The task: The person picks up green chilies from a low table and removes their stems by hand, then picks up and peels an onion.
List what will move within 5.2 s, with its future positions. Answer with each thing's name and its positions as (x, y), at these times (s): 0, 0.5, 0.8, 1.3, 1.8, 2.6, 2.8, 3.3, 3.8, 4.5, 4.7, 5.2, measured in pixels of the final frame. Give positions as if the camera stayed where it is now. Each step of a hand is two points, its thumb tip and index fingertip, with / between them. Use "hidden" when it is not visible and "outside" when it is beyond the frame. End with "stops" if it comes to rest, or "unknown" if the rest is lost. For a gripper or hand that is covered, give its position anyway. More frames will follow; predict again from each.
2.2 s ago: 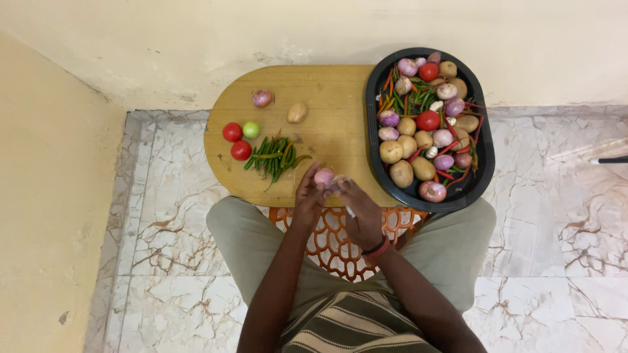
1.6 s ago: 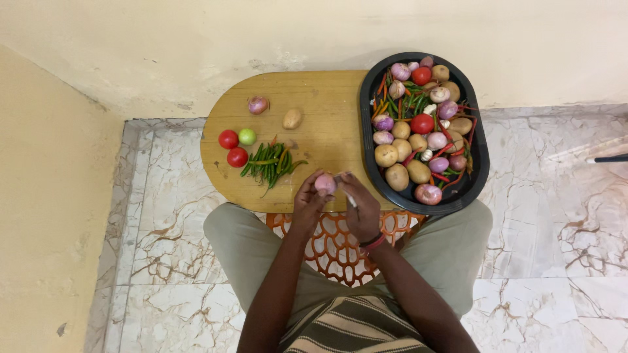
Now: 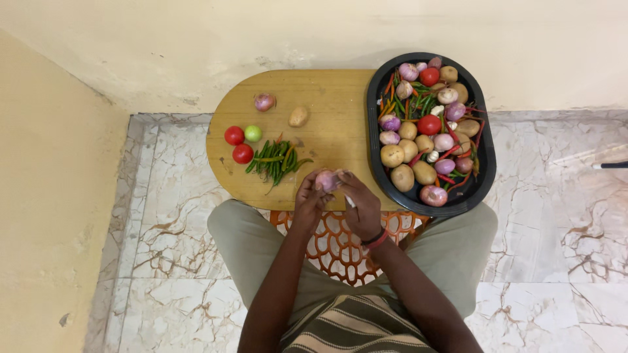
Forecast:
small grey-white cloth: (344, 189) (333, 197) (339, 198) (336, 199) (338, 198) (333, 199) (344, 190) (331, 202) (340, 189) (331, 197) (344, 200) (335, 201)
left hand: (319, 185)/(322, 172) (316, 183)/(317, 166) (318, 185)/(318, 170) (318, 186)/(318, 171) (324, 189)/(323, 174) (322, 189)/(320, 172) (318, 188)/(317, 173) (312, 188)/(321, 173) (306, 182)/(320, 174) (313, 182)/(320, 172) (308, 178)/(320, 170) (323, 185)/(326, 172)
right hand: (346, 195)/(338, 187) (338, 207)/(328, 200) (342, 205)/(331, 198) (339, 211)/(332, 204) (346, 204)/(336, 193) (343, 201)/(335, 193) (346, 201)/(338, 192) (338, 211)/(327, 204) (342, 197)/(335, 191) (337, 209)/(328, 205) (345, 207)/(335, 193) (341, 203)/(332, 188)

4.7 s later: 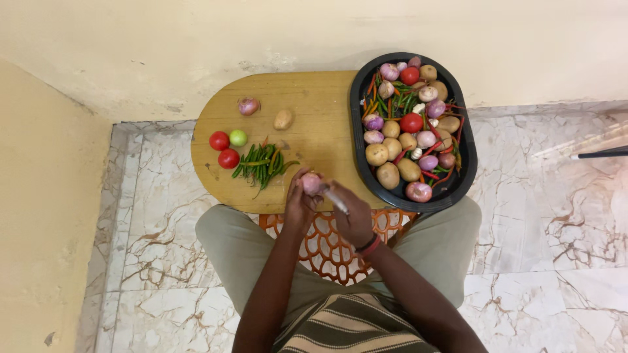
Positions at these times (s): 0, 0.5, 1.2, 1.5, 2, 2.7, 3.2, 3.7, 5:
small grey-white cloth: (335, 199) (326, 200) (340, 183) (326, 188) (322, 196) (319, 189) (320, 193) (325, 195) (327, 204)
left hand: (299, 179)/(310, 170) (313, 185)/(317, 172) (308, 180)/(316, 170) (321, 188)/(319, 175) (291, 181)/(308, 176) (303, 184)/(315, 176) (299, 188)/(316, 185) (301, 188)/(316, 186) (324, 197)/(332, 193)
right hand: (336, 206)/(325, 193) (332, 203)/(323, 188) (339, 185)/(336, 170) (327, 190)/(322, 173) (334, 207)/(321, 199) (333, 204)/(317, 185) (325, 217)/(315, 210) (326, 221)/(317, 216) (334, 198)/(338, 190)

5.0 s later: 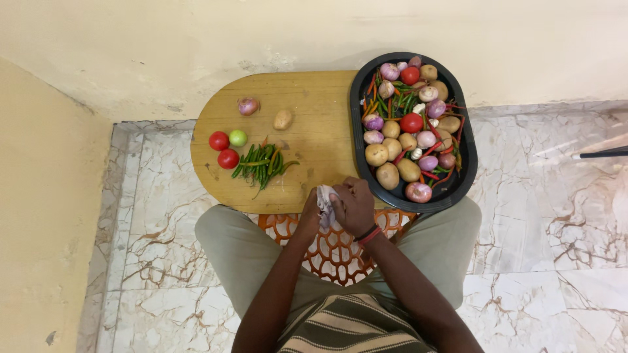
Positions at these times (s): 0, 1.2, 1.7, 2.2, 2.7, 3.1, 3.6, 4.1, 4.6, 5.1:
pink onion: hidden (333, 151) (329, 150) (325, 158) (319, 167) (315, 175) (317, 176) (315, 179) (318, 177) (321, 177)
small grey-white cloth: (325, 204) (340, 144) (357, 139) (337, 155) (343, 163) (317, 181) (327, 172) (328, 187) (334, 183) (336, 176)
left hand: (322, 197)/(330, 193) (322, 135)/(337, 156) (337, 162)/(326, 139) (336, 170)/(327, 144) (325, 177)/(318, 155) (325, 181)/(314, 168) (323, 185)/(316, 162) (323, 187)/(314, 168) (325, 188)/(320, 165) (330, 186)/(318, 166)
right hand: (332, 198)/(336, 190) (349, 135)/(347, 139) (351, 136)/(344, 134) (327, 157)/(327, 143) (337, 166)/(340, 154) (331, 191)/(315, 173) (338, 180)/(324, 160) (333, 187)/(324, 169) (341, 190)/(332, 168) (341, 184)/(334, 165)

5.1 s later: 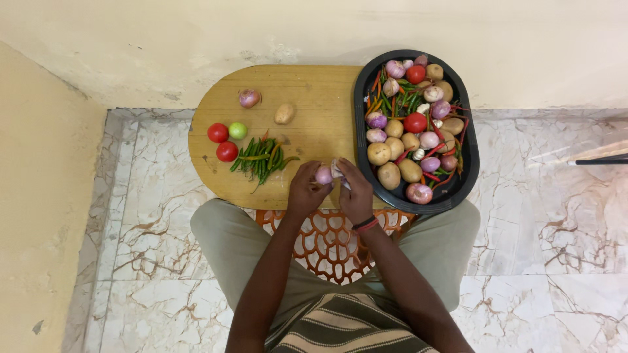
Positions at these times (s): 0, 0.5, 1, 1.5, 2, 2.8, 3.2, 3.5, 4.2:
small grey-white cloth: (339, 174) (345, 177) (346, 179) (352, 174) (343, 187) (342, 190) (334, 189) (352, 173) (352, 170)
right hand: (344, 182)/(339, 163) (347, 182)/(342, 164) (350, 184)/(341, 170) (353, 177)/(349, 164) (343, 190)/(336, 175) (345, 197)/(340, 175) (340, 196)/(335, 175) (353, 179)/(352, 159) (350, 177)/(348, 165)

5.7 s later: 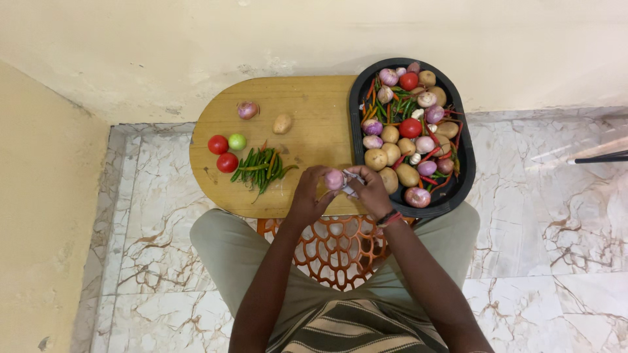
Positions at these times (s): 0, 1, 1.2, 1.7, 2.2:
small grey-white cloth: (351, 183) (346, 177) (351, 175) (343, 186) (343, 174)

